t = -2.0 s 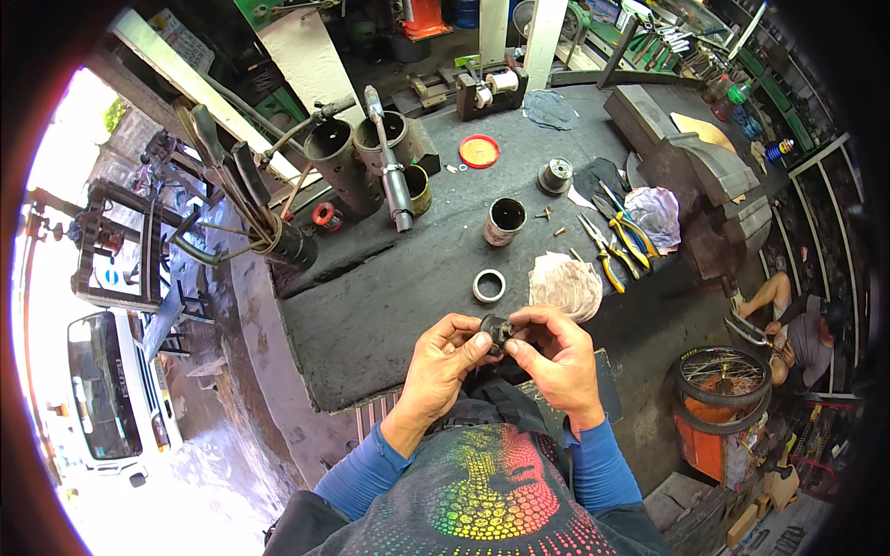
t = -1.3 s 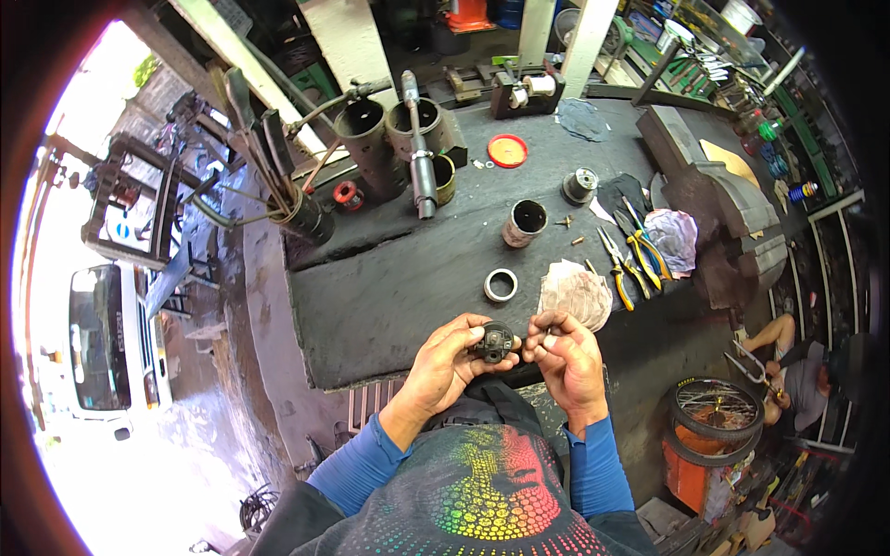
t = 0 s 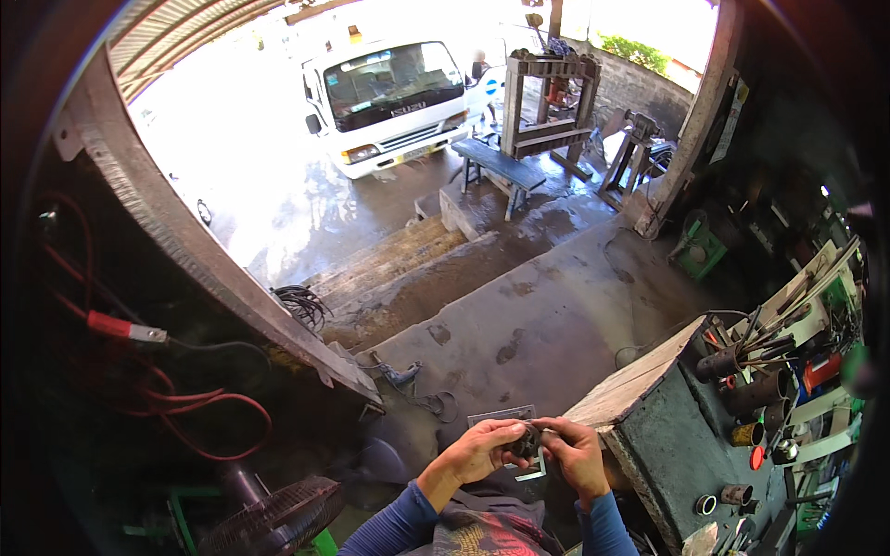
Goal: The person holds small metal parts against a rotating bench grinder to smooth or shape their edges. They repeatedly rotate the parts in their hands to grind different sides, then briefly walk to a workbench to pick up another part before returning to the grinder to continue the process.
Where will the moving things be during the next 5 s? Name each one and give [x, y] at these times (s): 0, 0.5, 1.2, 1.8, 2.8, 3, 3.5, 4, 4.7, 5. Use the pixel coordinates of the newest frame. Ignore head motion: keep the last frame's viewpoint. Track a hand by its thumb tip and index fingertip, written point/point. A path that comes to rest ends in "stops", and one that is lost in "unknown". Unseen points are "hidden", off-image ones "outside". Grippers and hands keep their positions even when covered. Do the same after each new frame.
black round solenoid cap: [526, 441] [501, 323] [566, 173] [603, 132] [619, 125] [621, 125] [626, 134] [634, 127] [622, 123] [623, 124]
small copper terminal bolt: hidden hidden hidden [613, 131] [637, 155] [649, 168] [658, 195] [659, 186] stops
left hand: [518, 425]/[538, 429] [494, 310]/[512, 322] [561, 166]/[570, 176] [605, 128]/[608, 137] [617, 120]/[620, 126] [621, 121]/[622, 126] [627, 132]/[625, 137] [635, 124]/[635, 130] [623, 123]/[624, 124] [625, 121]/[624, 126]
right hand: [544, 436]/[536, 422] [517, 323]/[513, 313] [571, 170]/[570, 168] [613, 137]/[615, 138] [635, 158]/[636, 160] [647, 171]/[648, 173] [656, 200]/[659, 203] [644, 161]/[644, 162] [636, 143]/[640, 143] [622, 123]/[625, 127]

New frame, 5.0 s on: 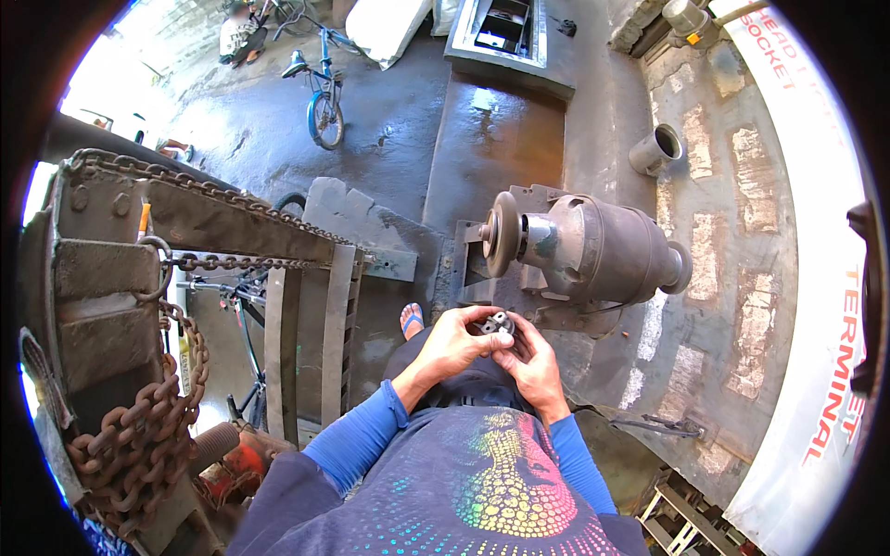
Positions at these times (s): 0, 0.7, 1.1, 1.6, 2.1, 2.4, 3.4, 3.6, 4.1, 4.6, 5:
black round solenoid cap: [496, 327] [504, 293] [504, 292] [505, 289] [509, 299] [505, 292] [505, 303] [505, 291] [509, 288] [502, 298] [503, 290]
left hand: [508, 340]/[502, 315] [511, 294]/[512, 292] [510, 293]/[512, 292] [514, 289]/[517, 287] [486, 294]/[504, 295] [490, 286]/[494, 289] [491, 300]/[498, 292] [486, 289]/[501, 288] [489, 285]/[502, 286] [494, 298]/[490, 286] [496, 290]/[492, 281]
right hand: [496, 353]/[508, 314] [504, 304]/[515, 279] [502, 304]/[515, 279] [508, 300]/[517, 276] [511, 312]/[508, 294] [515, 291]/[504, 288] [504, 315]/[510, 287] [498, 304]/[511, 282] [500, 297]/[515, 277] [511, 309]/[507, 289] [511, 298]/[506, 284]

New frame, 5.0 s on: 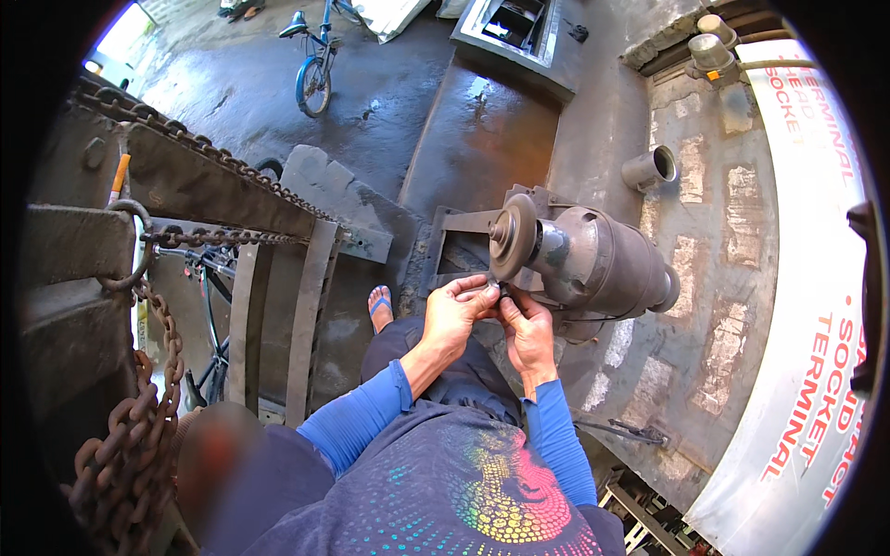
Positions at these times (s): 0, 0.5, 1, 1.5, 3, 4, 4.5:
black round solenoid cap: [498, 289] [498, 290] [565, 370] [571, 363] hidden hidden hidden
small copper terminal bolt: hidden hidden [600, 339] [600, 339] [503, 328] [496, 301] [493, 295]
left hand: [493, 289]/[486, 279] [489, 289]/[482, 278] [478, 336]/[475, 324] [434, 366]/[425, 361] [513, 330]/[507, 324] [484, 289]/[495, 295] [484, 282]/[492, 288]
right hand: [506, 298]/[501, 283] [503, 297]/[496, 284] [557, 372]/[558, 362] [567, 361]/[575, 367] [524, 331]/[532, 318] [507, 299]/[506, 299] [506, 289]/[504, 291]

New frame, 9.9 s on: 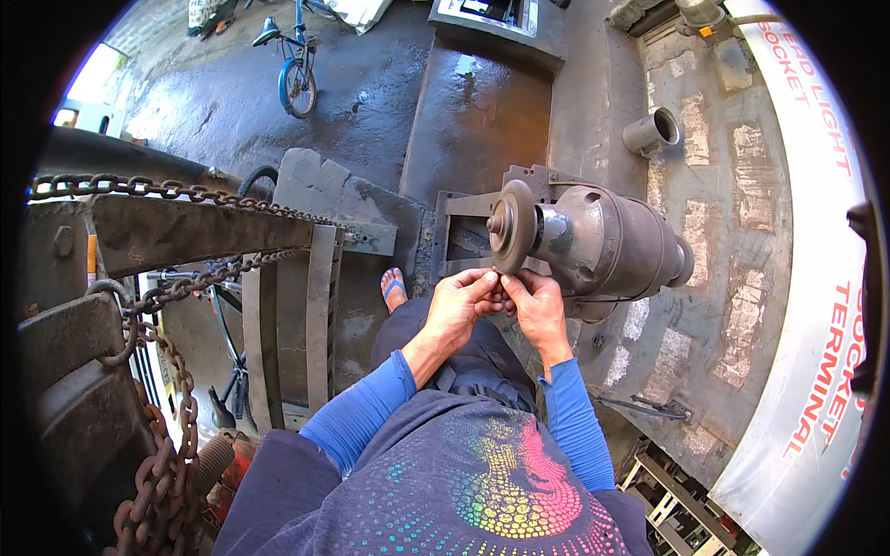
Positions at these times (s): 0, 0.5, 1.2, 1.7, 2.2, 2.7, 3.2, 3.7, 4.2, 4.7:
small copper terminal bolt: [501, 272] [508, 277] [507, 276] [505, 302] [499, 279] stops
left hand: [489, 274]/[498, 273] [502, 280]/[504, 278] [502, 278]/[500, 279] [502, 311]/[501, 303] [493, 287]/[501, 286] [492, 284]/[502, 280] stops
right hand: [505, 276]/[497, 278] [512, 285]/[499, 283] [513, 283]/[498, 279] [513, 310]/[515, 297] [506, 284]/[500, 279] stops

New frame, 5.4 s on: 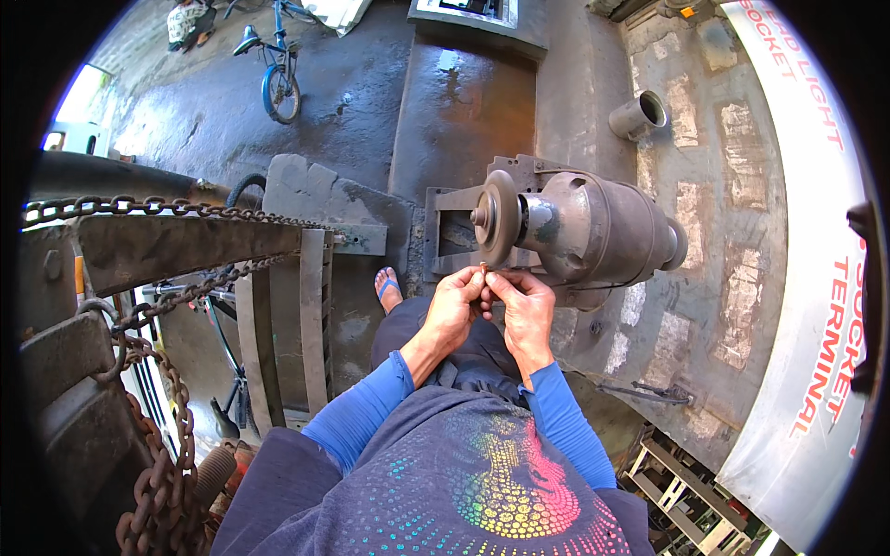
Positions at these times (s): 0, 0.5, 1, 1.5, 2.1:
small copper terminal bolt: [484, 268] [488, 275] [492, 277] [583, 328] [597, 315]
left hand: [480, 270]/[491, 275] [484, 278]/[496, 282] [489, 280]/[499, 283] [576, 330]/[577, 334] [531, 358]/[524, 353]
right hand: [493, 274]/[492, 277] [495, 283]/[495, 281] [500, 288]/[500, 281] [586, 337]/[590, 329] [597, 313]/[596, 316]

